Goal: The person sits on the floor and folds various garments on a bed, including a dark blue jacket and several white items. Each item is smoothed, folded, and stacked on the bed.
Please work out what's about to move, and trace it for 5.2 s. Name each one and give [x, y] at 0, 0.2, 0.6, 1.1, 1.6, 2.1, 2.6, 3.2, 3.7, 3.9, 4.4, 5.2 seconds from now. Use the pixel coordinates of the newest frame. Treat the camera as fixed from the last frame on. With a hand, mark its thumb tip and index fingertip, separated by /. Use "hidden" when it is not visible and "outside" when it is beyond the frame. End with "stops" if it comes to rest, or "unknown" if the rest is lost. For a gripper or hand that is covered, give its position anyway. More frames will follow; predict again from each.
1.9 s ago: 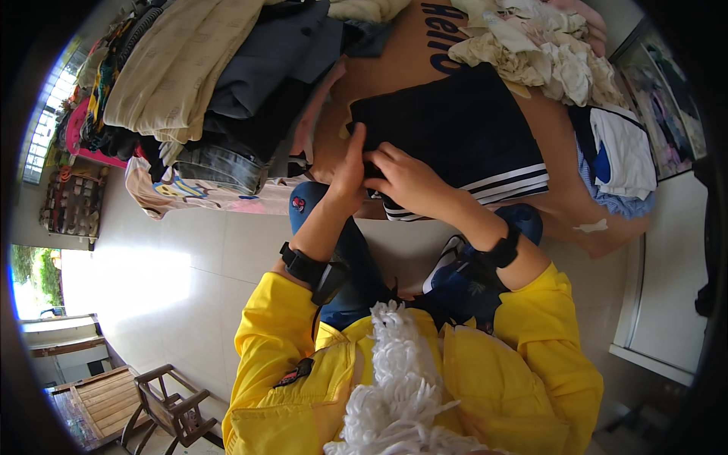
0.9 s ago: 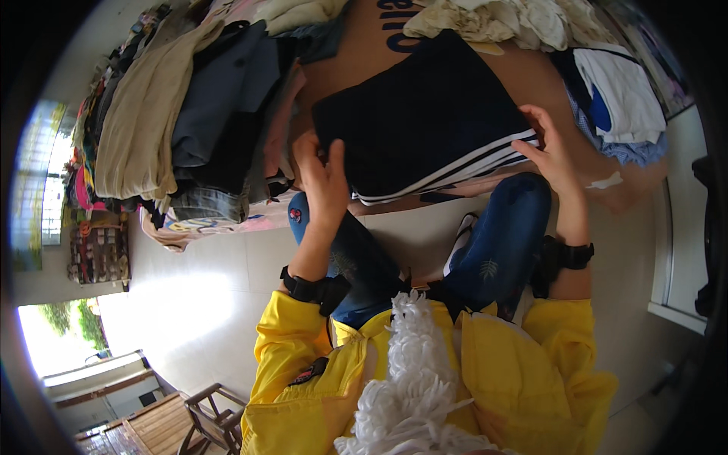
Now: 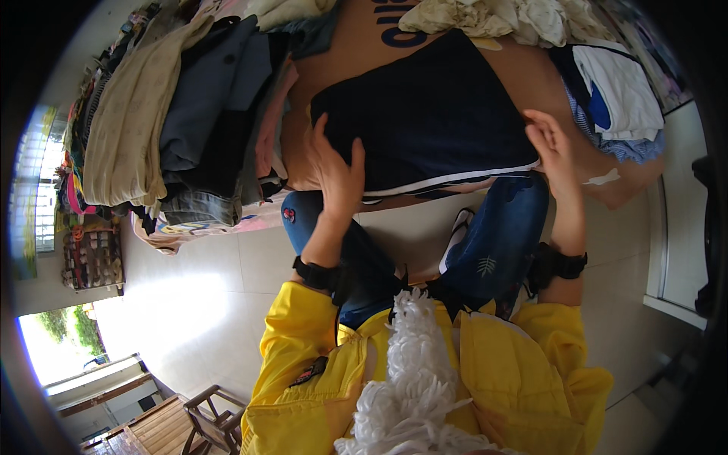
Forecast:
navy garment with white striped trim: [427, 116] [419, 119] [422, 133] [432, 133] [429, 144] [433, 160] [437, 217] [409, 98] [403, 104] [395, 109] [393, 100] [398, 101]
left hand: [354, 144]/[320, 121] [360, 169]/[322, 164] [357, 170]/[370, 169] [348, 177]/[364, 173] [351, 185]/[381, 192] [350, 230]/[395, 203] [355, 266]/[399, 218] [389, 148]/[361, 136] [392, 156]/[361, 140] [392, 158]/[365, 141] [392, 158]/[361, 139] [393, 158]/[358, 130]
right hand: [526, 131]/[525, 119] [505, 131]/[510, 109] [524, 187]/[520, 113] [536, 161]/[534, 144] [463, 242]/[422, 232] [472, 197]/[471, 194] [506, 234]/[503, 225] [475, 95]/[471, 101] [470, 103]/[488, 68] [457, 52]/[458, 8] [388, 133]/[371, 91] unknown

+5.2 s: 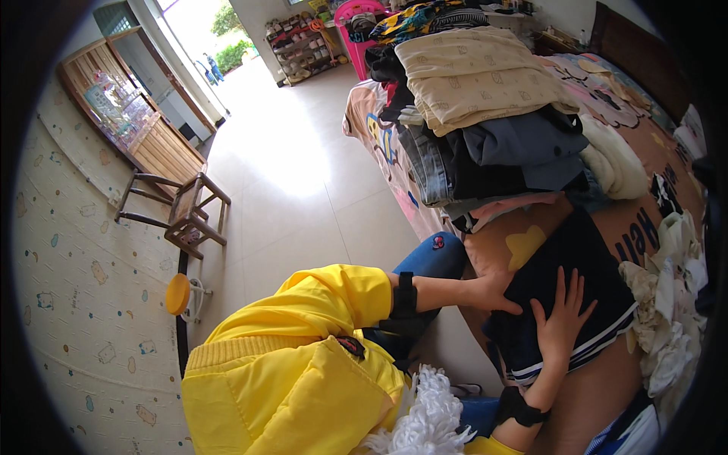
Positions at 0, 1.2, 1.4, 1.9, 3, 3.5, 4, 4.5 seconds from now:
left hand: [517, 313]/[528, 274] [517, 312]/[530, 265] [517, 313]/[528, 268] [515, 312]/[526, 272] [498, 297]/[496, 287] [497, 307]/[499, 297] [503, 314]/[502, 292] [501, 319]/[506, 313]

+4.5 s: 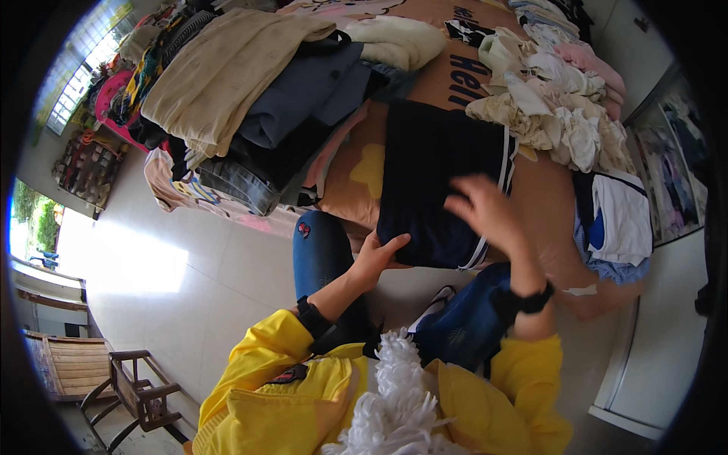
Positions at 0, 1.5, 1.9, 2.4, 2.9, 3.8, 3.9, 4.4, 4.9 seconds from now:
navy garment with white striped trim: [441, 184] [459, 176] [407, 144] [425, 204] [425, 206] [421, 239] [427, 231] [434, 196] [440, 195]
left hand: [407, 236]/[407, 227] [380, 228]/[378, 181] [339, 196]/[384, 181] [387, 263]/[371, 234] [389, 263]/[372, 239] [407, 218]/[423, 223] [400, 205]/[417, 219] [390, 186]/[370, 192] [365, 173]/[353, 168]
right hand: [449, 208]/[455, 181] [541, 130]/[519, 61] [502, 194]/[496, 185] [466, 274]/[454, 256] [464, 273]/[449, 235] [494, 283]/[463, 270] [501, 264]/[475, 251] [484, 163]/[495, 169] [471, 159]/[480, 148]

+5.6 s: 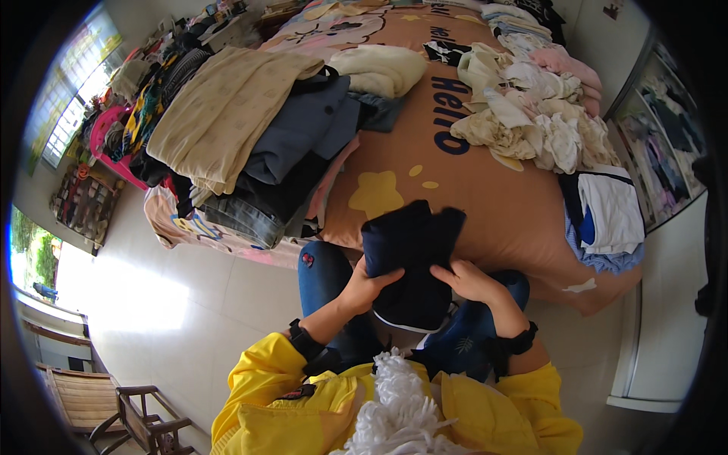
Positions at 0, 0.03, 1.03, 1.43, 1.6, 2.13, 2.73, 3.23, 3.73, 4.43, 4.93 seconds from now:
navy garment with white striped trim: [413, 262] [414, 265] [433, 212] [409, 192] [406, 192] [412, 186] [409, 184] [413, 193] [413, 206] [424, 220] [429, 156]
left hand: [403, 273]/[402, 249] [403, 277]/[403, 250] [384, 257]/[383, 221] [377, 217]/[373, 207] [382, 219]/[372, 210] [406, 214]/[388, 204] [407, 211]/[408, 209] [412, 227]/[412, 225] [355, 246]/[362, 228] [360, 278]/[348, 276] [348, 276]/[337, 278]
right hand: [431, 266]/[438, 261] [432, 273]/[437, 264] [476, 192]/[461, 192] [446, 184]/[462, 173] [443, 168]/[457, 145] [472, 170]/[470, 160] [438, 223]/[442, 211] [466, 203]/[439, 210] [438, 215]/[441, 200] [443, 225]/[446, 210] [465, 154]/[473, 148]

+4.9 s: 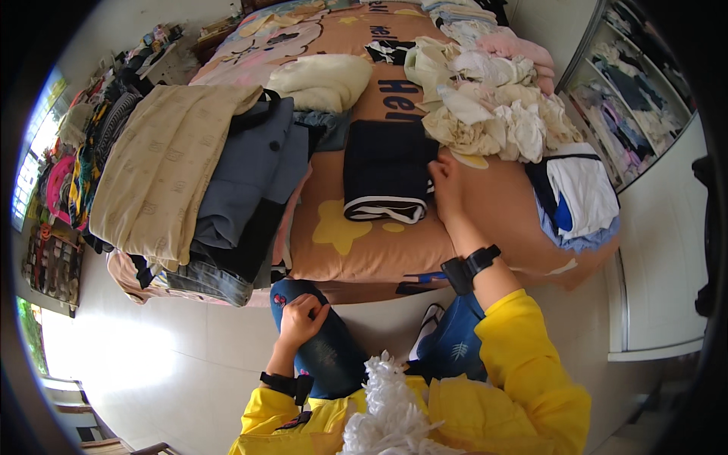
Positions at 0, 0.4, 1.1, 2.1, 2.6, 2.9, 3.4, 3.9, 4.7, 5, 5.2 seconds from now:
left hand: [326, 307]/[316, 312] [337, 319]/[334, 310] [336, 295]/[336, 283] [358, 275]/[364, 267] [405, 225]/[403, 179] [404, 218]/[403, 182] [372, 191]/[366, 175] [402, 221]/[411, 189] [435, 244]/[434, 204] [437, 276]/[440, 234] [438, 257]/[434, 217]
right hand: [426, 159]/[432, 151] [426, 231]/[438, 211] [415, 219]/[433, 199] [423, 223]/[431, 227] [438, 171]/[440, 165] [416, 161]/[420, 143] [399, 152]/[407, 129] [406, 155]/[409, 136] [413, 161]/[410, 162] [409, 164]/[407, 159] [412, 170]/[411, 159]

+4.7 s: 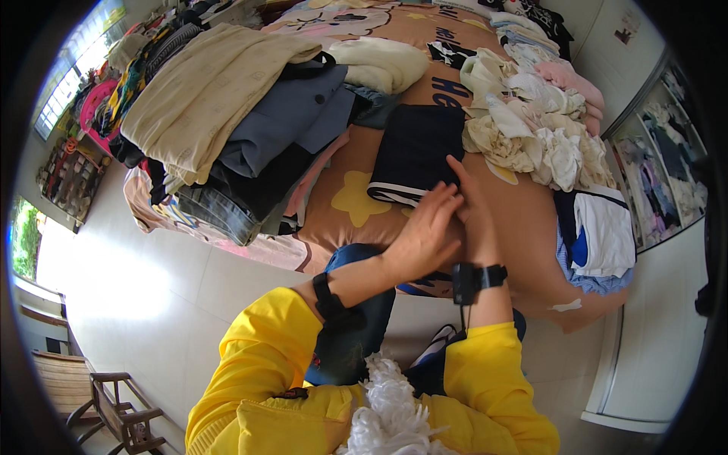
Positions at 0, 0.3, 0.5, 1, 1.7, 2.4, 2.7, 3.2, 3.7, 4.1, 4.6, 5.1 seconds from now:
navy garment with white striped trim: [417, 151] [417, 153] [417, 155] [427, 152] [440, 138] stops
left hand: [450, 241]/[459, 199] [444, 273]/[457, 232] [450, 253]/[456, 212] [404, 170]/[404, 157] [335, 159]/[346, 157] [331, 157]/[339, 160] [332, 155]/[341, 157] [335, 155]/[344, 160] [336, 158]/[344, 164] [338, 159]/[344, 163] [340, 158]/[346, 163] [346, 160]/[353, 166]
right hand: [449, 157]/[444, 160] [444, 158]/[443, 154] [445, 165]/[447, 156] [450, 179]/[448, 159] [485, 121]/[481, 114] [543, 176]/[537, 161] [527, 260]/[519, 241] [480, 268]/[473, 255] [491, 258]/[486, 248] [498, 255]/[495, 246] [541, 248]/[542, 242] [666, 205]/[668, 205]

